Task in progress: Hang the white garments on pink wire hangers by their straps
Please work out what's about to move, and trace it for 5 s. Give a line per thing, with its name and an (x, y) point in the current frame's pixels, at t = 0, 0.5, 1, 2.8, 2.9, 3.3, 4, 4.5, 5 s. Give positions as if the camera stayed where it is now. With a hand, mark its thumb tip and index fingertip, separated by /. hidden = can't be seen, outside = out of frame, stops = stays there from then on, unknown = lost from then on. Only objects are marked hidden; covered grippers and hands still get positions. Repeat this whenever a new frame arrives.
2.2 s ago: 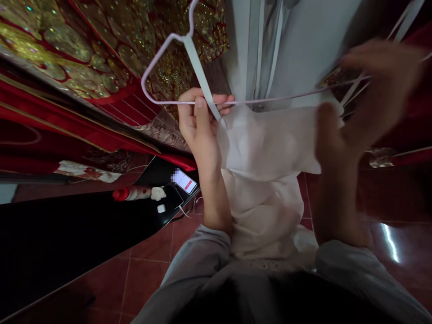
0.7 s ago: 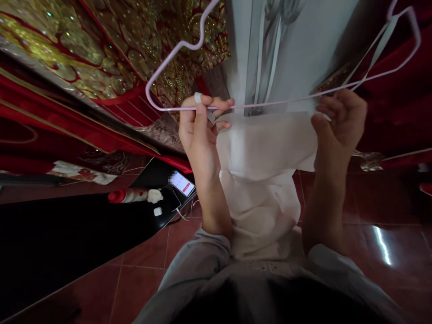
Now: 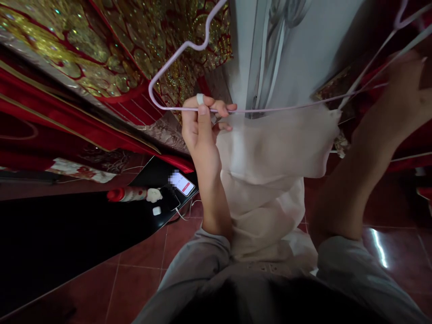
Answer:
white strappy dress: (269, 176) (267, 177) (260, 178) (267, 179) (267, 179) (267, 179) (262, 179) (265, 179) (269, 181)
left hand: (203, 98)/(210, 106) (204, 107)/(212, 103) (194, 72)/(175, 60) (195, 95)/(199, 98) (197, 94)/(202, 99) (226, 119)/(236, 124) (197, 102)/(212, 106) (203, 101)/(214, 108) (203, 98)/(215, 108)

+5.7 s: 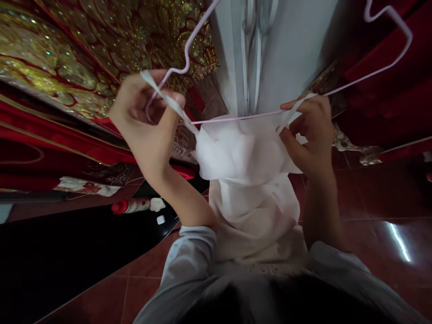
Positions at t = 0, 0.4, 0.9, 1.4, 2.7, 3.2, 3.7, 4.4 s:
pink wire hanger: (270, 113) (273, 112) (263, 111) (265, 108) (254, 113) (253, 115) (263, 112) (267, 111)
left hand: (176, 89)/(162, 78) (166, 86)/(164, 93) (172, 113)/(182, 119) (181, 112)/(192, 120) (176, 108)/(189, 117) (174, 107)/(188, 116) (182, 109)/(195, 117) (182, 83)/(168, 72)
right hand: (278, 129)/(280, 110) (275, 131)/(279, 109) (376, 73)/(401, 51) (304, 108)/(312, 48) (322, 108)/(330, 79) (340, 68)/(339, 57) (404, 86)/outside (284, 120)/(292, 93)

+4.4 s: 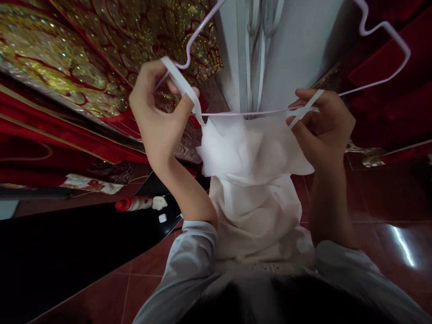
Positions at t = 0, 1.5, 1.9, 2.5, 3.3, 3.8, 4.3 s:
left hand: (189, 85)/(176, 73) (174, 103)/(173, 110) (183, 107)/(177, 113) (213, 121)/(219, 122) (181, 108)/(195, 112) (186, 107)/(201, 121) (198, 109)/(206, 121)
right hand: (287, 121)/(295, 95) (327, 78)/(343, 30) unknown

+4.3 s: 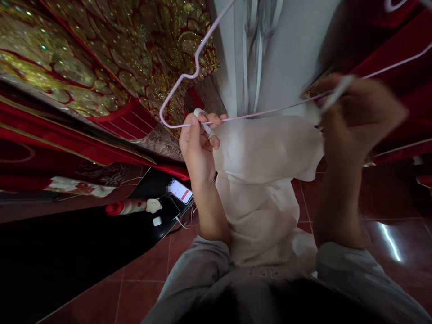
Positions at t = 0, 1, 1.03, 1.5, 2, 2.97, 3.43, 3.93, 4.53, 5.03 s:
pink wire hanger: (277, 110) (269, 113) (269, 114) (264, 111) (269, 114) (258, 117) (254, 120) (258, 117) (267, 114) (258, 119)
white strappy dress: (260, 184) (252, 185) (252, 184) (257, 183) (259, 184) (248, 185) (259, 187) (265, 188) (263, 187) (247, 187)
right hand: (331, 101)/(318, 79) (267, 140)/(272, 113) (266, 140)/(271, 113) (369, 87)/(392, 64) (345, 72)/(365, 23) (265, 136)/(268, 117) (273, 134)/(272, 117) (334, 101)/(327, 93) (333, 98)/(342, 81) (265, 134)/(267, 120)

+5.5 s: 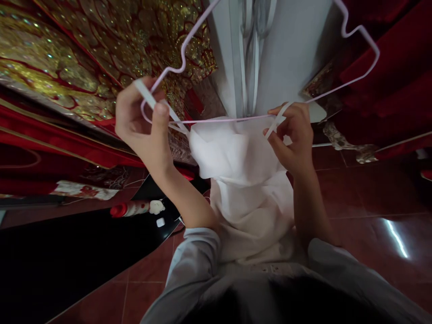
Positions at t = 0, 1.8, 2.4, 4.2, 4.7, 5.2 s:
pink wire hanger: (260, 117) (266, 111) (262, 114) (267, 110) (266, 112) (270, 109)
white strappy dress: (248, 184) (255, 181) (252, 185) (258, 183) stops
left hand: (159, 98)/(146, 86) (170, 106)/(175, 111) (77, 93)/(166, 112) (201, 116)/(198, 106) (196, 116)/(195, 105) (199, 119)/(199, 105)
right hand: (264, 133)/(269, 118) (340, 73)/(343, 40) (260, 137)/(259, 116) unknown

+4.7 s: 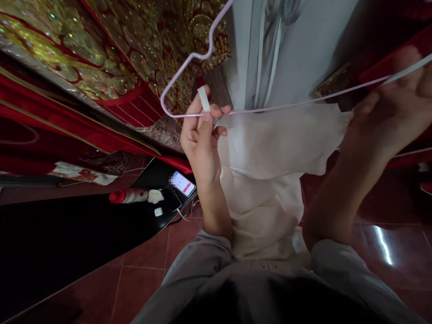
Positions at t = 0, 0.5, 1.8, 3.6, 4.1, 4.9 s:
pink wire hanger: (287, 106) (292, 102) (288, 104) (273, 105) (272, 105) (278, 111)
left hand: (209, 104)/(210, 92) (214, 107)/(213, 93) (205, 74)/(191, 29) (181, 90)/(174, 93) (177, 98)/(174, 95) (189, 104)/(191, 98)
right hand: (375, 100)/outside (360, 100)/(376, 72) (292, 119)/(295, 101) unknown

